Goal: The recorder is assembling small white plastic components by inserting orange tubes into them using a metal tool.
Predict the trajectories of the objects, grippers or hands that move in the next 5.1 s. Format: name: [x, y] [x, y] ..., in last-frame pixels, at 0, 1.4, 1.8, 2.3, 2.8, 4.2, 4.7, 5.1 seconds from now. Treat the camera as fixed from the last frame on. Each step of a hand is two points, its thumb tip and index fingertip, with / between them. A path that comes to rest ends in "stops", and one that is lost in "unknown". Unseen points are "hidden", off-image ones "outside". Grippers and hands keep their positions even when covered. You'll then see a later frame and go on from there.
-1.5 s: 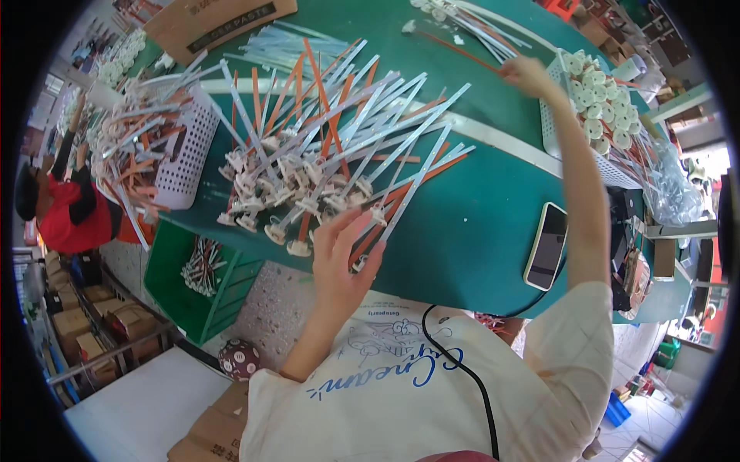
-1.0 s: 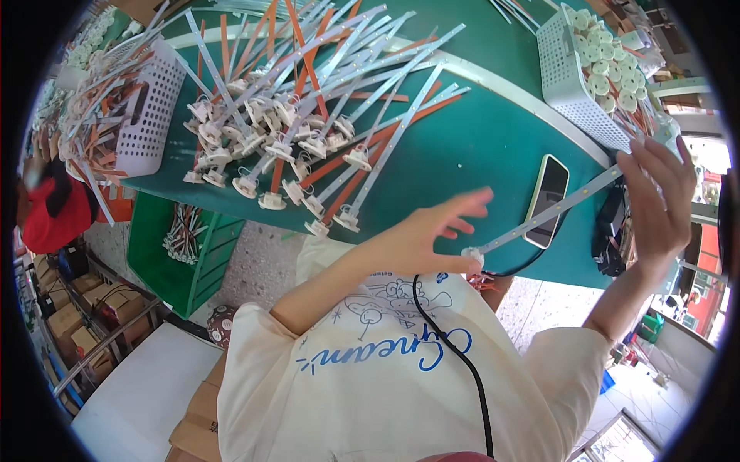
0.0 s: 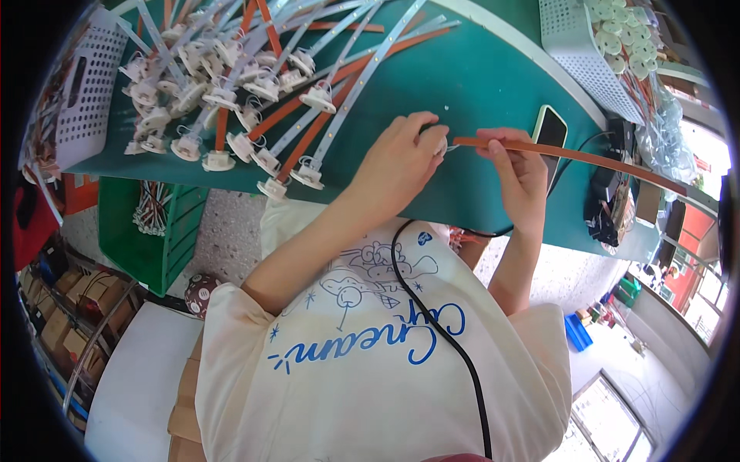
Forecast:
orange-backed LED strip with white round base: [567, 155] [556, 187] [562, 206] [567, 199] [570, 216] [416, 59] [369, 56] [369, 56]
orange-backed LED strip with white round base: hidden hidden hidden hidden hidden outside outside [593, 1]
left hand: [435, 158]/[445, 132] [439, 173]/[444, 147] [440, 173]/[443, 150] [445, 174]/[445, 153] [444, 173]/[446, 153] [267, 129]/[239, 89] [337, 146]/[328, 99] [389, 156]/[368, 79]
right hand: [491, 142]/[488, 131] [463, 161]/[468, 158] [458, 165]/[464, 162] [462, 166]/[469, 165] [462, 168]/[471, 166] outside unknown

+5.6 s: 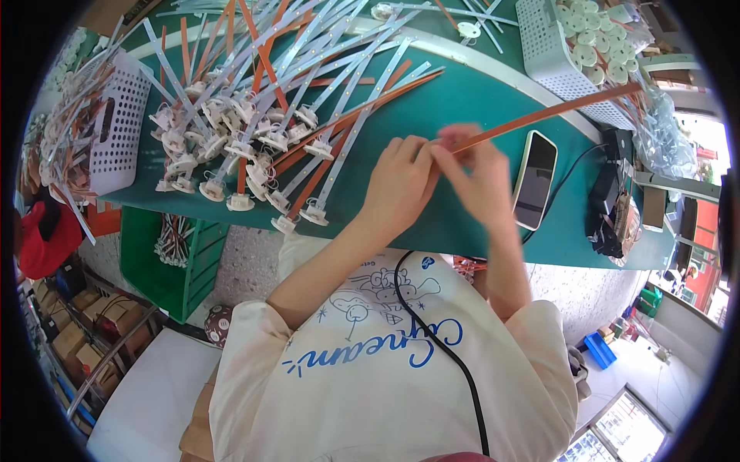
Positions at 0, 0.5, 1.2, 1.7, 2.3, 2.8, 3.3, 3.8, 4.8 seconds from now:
orange-backed LED strip with white round base: [538, 115] [530, 203] [501, 191] [503, 202] [511, 208] [516, 229] [506, 235] [483, 191] [283, 86]
left hand: [434, 170]/[435, 149] [418, 203]/[421, 165] [426, 202]/[414, 173] [423, 212]/[428, 174] [426, 211]/[427, 182] [429, 209]/[426, 183] [433, 205]/[430, 181] [427, 205]/[423, 180] [421, 175]/[410, 113]
right hand: [435, 147]/[443, 131] [458, 191]/[460, 180] [471, 181]/[466, 185] [464, 182]/[461, 176] [449, 197]/[454, 190] [443, 197]/[451, 194] [446, 194]/[451, 194] [453, 199]/[451, 170] [510, 187]/[511, 173]

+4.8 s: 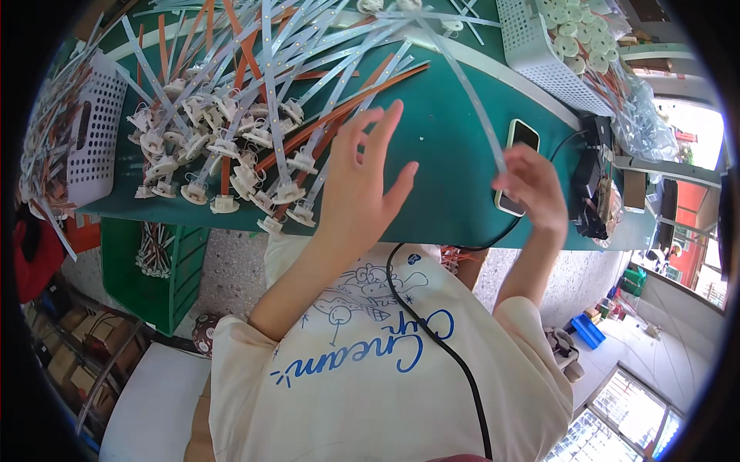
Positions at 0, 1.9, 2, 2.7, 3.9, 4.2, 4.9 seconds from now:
orange-backed LED strip with white round base: [462, 81] [510, 124] [509, 126] [504, 149] [514, 174] [520, 175] [536, 185]
left hand: [411, 167]/[400, 104] [409, 171]/[417, 154] [409, 171]/[416, 155] [405, 167]/[408, 154] [414, 185]/[414, 157] [420, 192]/[413, 164] [422, 194]/[414, 164]
right hand: [497, 175]/[497, 162] [439, 148]/[434, 144] [433, 151]/[428, 147] [431, 152]/[422, 152] [447, 163]/[440, 156] [451, 164]/[445, 160] [445, 177]/[443, 173]

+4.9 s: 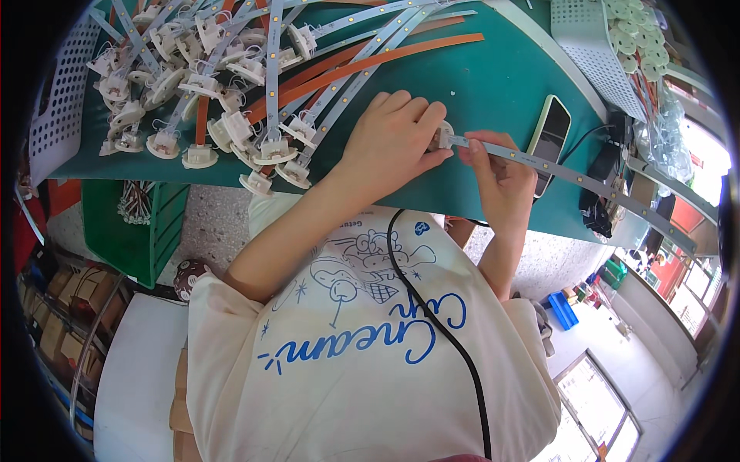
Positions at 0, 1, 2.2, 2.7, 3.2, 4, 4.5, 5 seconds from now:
orange-backed LED strip with white round base: [569, 176] [576, 199] [574, 204] [588, 181] [570, 183] outside hidden hidden
orange-backed LED strip with white round base: hidden hidden hidden hidden hidden outside outside [606, 63]
left hand: [438, 154]/[436, 120] [445, 152]/[438, 125] [444, 153]/[442, 124] [443, 153]/[446, 119] [436, 150]/[450, 125] [250, 79]/[212, 35] [274, 92]/[240, 43] [444, 144]/[453, 89]
right hand: [470, 142]/[467, 136] [468, 145]/[469, 141] [467, 142]/[469, 139] [466, 137]/[467, 135] [458, 137]/[461, 133] outside outside [583, 140]/[632, 79]

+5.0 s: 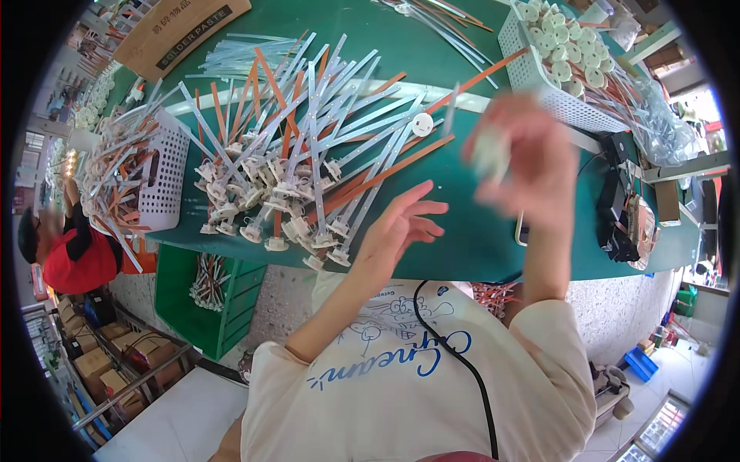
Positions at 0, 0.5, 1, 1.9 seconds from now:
orange-backed LED strip with white round base: [468, 127] [469, 166] [525, 226] [538, 241]
left hand: [416, 221]/[424, 185] [437, 249]/[445, 228] [428, 239]/[426, 212] [439, 241]/[427, 223]
right hand: [479, 183]/[490, 123] [438, 216]/[437, 210] [456, 217]/[453, 209] [443, 228]/[449, 224]

